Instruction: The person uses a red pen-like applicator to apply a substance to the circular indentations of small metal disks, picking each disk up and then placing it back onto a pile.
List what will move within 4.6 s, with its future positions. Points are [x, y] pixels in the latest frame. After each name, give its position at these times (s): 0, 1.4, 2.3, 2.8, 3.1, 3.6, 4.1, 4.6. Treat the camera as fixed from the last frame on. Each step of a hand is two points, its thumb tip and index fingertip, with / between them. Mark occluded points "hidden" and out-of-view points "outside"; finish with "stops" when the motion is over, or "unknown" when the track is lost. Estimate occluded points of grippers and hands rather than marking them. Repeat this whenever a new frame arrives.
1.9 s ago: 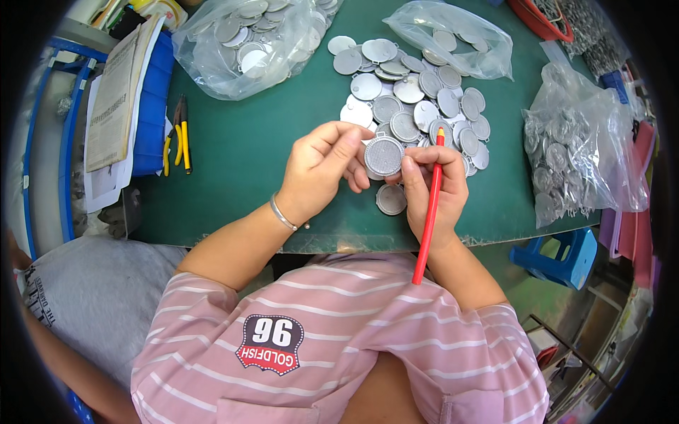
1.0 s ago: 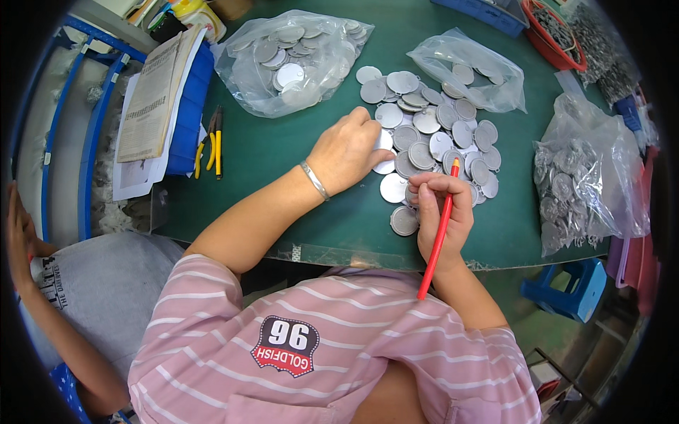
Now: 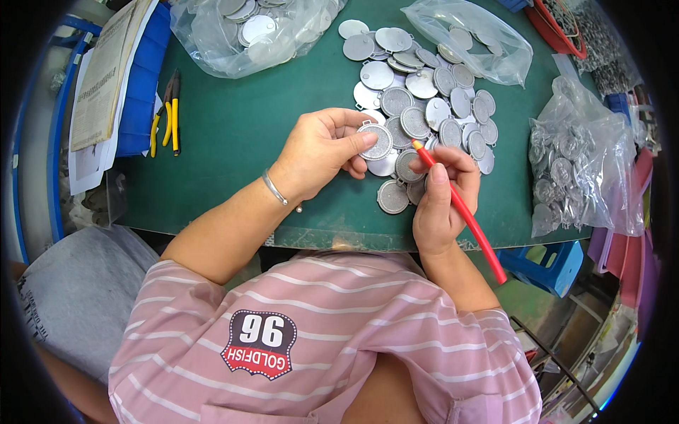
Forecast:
red pen-like applicator: [459, 210] [456, 213] [448, 214] [454, 212] [443, 220] [442, 219] [440, 224] [413, 225]
right hand: [437, 165]/[433, 151] [419, 170]/[422, 176] [402, 174]/[406, 178] [411, 169]/[415, 173] [401, 177]/[409, 180] [397, 177]/[406, 179] [391, 184]/[400, 184] [374, 194]/[386, 183]

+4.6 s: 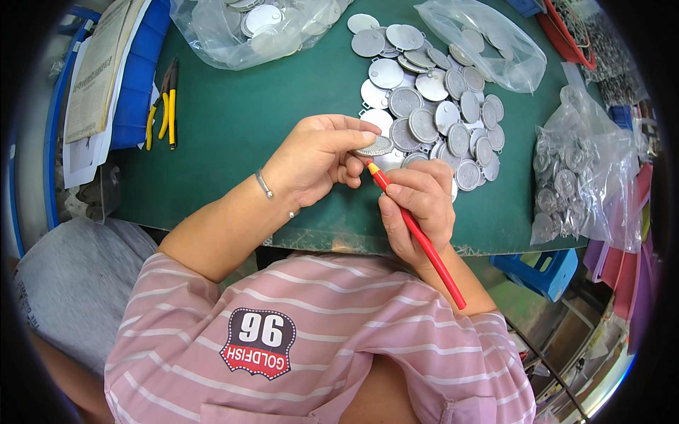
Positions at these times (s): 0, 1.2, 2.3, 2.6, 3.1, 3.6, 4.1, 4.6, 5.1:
red pen-like applicator: [417, 232] [411, 222] [435, 233] [430, 236] [443, 237] [443, 230] [431, 211] [458, 215] [449, 216]
small silver metal disk: [373, 145] [369, 144] [367, 150] [367, 149] outside [247, 21] stops
small silver metal disk: [385, 73] [385, 73] [385, 73] [385, 73] [385, 73] [385, 70] [393, 158] [363, 131] [366, 136]
left hand: [371, 130]/[379, 133] [361, 131]/[383, 136] [368, 131]/[385, 134] [365, 128]/[380, 128] outside [391, 80]/[373, 63] [388, 156]/[386, 129] [372, 127]/[368, 117] [376, 131]/[371, 119]
right hand: [378, 198]/[392, 188] [383, 196]/[391, 182] [410, 204]/[421, 187] [400, 206]/[404, 189] [419, 203]/[427, 188] [418, 195]/[425, 182] [410, 170]/[425, 163] [428, 173]/[435, 159] [408, 174]/[418, 179]

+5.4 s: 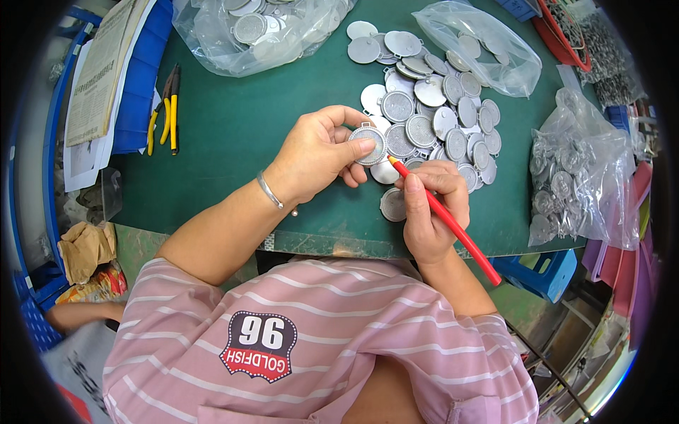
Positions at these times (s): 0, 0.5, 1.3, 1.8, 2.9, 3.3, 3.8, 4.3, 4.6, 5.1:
red pen-like applicator: [446, 218] [448, 219] [440, 224] [441, 226] [431, 227] [425, 228] [419, 215] [448, 208] stops
small silver metal disk: [367, 145] [366, 145] [368, 147] [370, 149] [367, 150] [366, 151] [379, 161] [388, 156] [370, 122] hidden
left hand: [375, 142]/[373, 128] [374, 140]/[374, 128] [375, 140]/[374, 132] [378, 144]/[375, 133] [375, 142]/[365, 133] [374, 142]/[364, 133] [380, 145]/[384, 143] [372, 137]/[374, 158] [335, 101]/[346, 120] [379, 141]/[383, 108]
right hand: [407, 177]/[417, 181] [410, 177]/[420, 180] [402, 184]/[416, 186] [403, 183]/[415, 190] [392, 188]/[404, 192] [386, 191]/[397, 193] [393, 175]/[400, 168] [433, 163]/[438, 152] [437, 165]/[442, 155] [437, 169]/[443, 159]

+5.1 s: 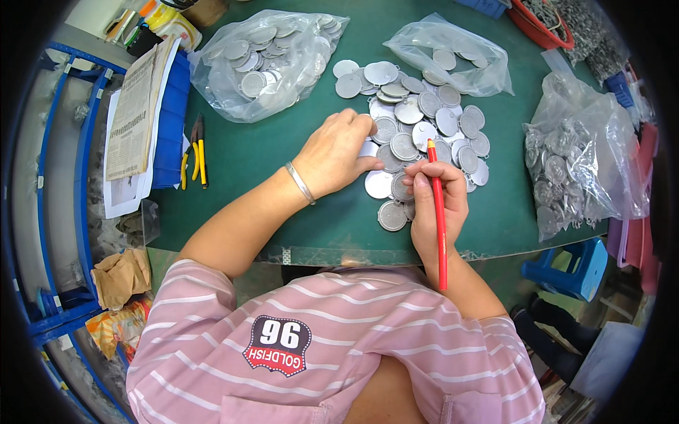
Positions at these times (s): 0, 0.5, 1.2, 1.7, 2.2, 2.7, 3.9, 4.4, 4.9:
red pen-like applicator: [438, 214] [420, 214] [427, 210] [448, 219] [443, 222] [431, 227] stops
small silver metal disk: [368, 149] [360, 170] [368, 167] [367, 168] [369, 172] [367, 167] [373, 166] [375, 171] [373, 165]
left hand: [374, 162]/[371, 133] [355, 170]/[357, 151] [370, 166]/[369, 157] [371, 160]/[373, 156] [373, 162]/[374, 158] [368, 157]/[370, 156] [365, 151]/[369, 152] [368, 157]/[370, 157] [364, 151]/[368, 152]
right hand: [420, 178]/[423, 168] [401, 180]/[403, 170] [408, 177]/[410, 157] [407, 185]/[418, 188] [401, 187]/[410, 194] [390, 193]/[401, 196] [391, 193]/[401, 195] [386, 192]/[397, 196] [388, 194]/[396, 191]

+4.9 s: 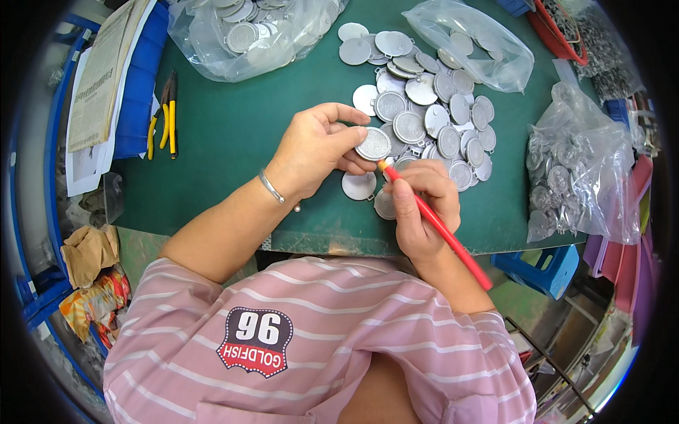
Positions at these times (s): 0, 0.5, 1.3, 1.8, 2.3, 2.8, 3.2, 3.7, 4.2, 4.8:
red pen-like applicator: [436, 223] [452, 204] [459, 209] [430, 208] [454, 216] [457, 220] [450, 222] [455, 218] [456, 219] [436, 230]
small silver metal disk: [371, 143] [390, 159] [243, 37] stops
small silver metal disk: [359, 184] [359, 184] [360, 183] [385, 162] [370, 154] stops
left hand: [366, 127]/[368, 128] [377, 154]/[376, 156] [360, 184]/[362, 149] [372, 141]/[374, 135] [377, 146]/[374, 143] [374, 143]/[374, 142] [376, 145]/[375, 144] [375, 148]/[376, 145] [374, 144]/[373, 143] [375, 141]/[371, 144]
right hand: [391, 180]/[402, 178] [427, 158]/[433, 150] [442, 159]/[445, 150] [408, 167]/[415, 157] [438, 168]/[436, 147] [420, 180]/[427, 189] [412, 181]/[418, 190] [424, 176]/[428, 185] [420, 176]/[425, 186] [394, 189]/[405, 196]

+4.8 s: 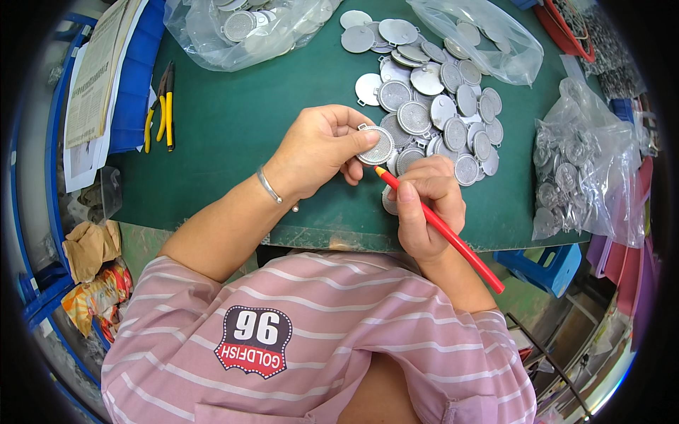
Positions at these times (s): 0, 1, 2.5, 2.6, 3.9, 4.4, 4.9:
red pen-like applicator: [441, 227] [453, 204] [456, 203] [460, 204] [469, 209] [460, 211] [447, 208]
small silver metal disk: [375, 145] [393, 145] hidden hidden hidden hidden hidden
small silver metal disk: [369, 88] [369, 88] [379, 143] [378, 142] [376, 149] [376, 149] [388, 143]
left hand: [379, 133]/[375, 135] [380, 142]/[380, 150] [379, 132]/[377, 129] [379, 132]/[377, 129] [377, 134]/[379, 133] [377, 135]/[381, 133] [370, 131]/[382, 138]
right hand: [398, 183]/[409, 191] [436, 155]/[444, 147] [446, 153]/[453, 125] [447, 155]/[454, 128] [433, 164]/[441, 174] [438, 165]/[439, 153] [411, 163]/[427, 149]

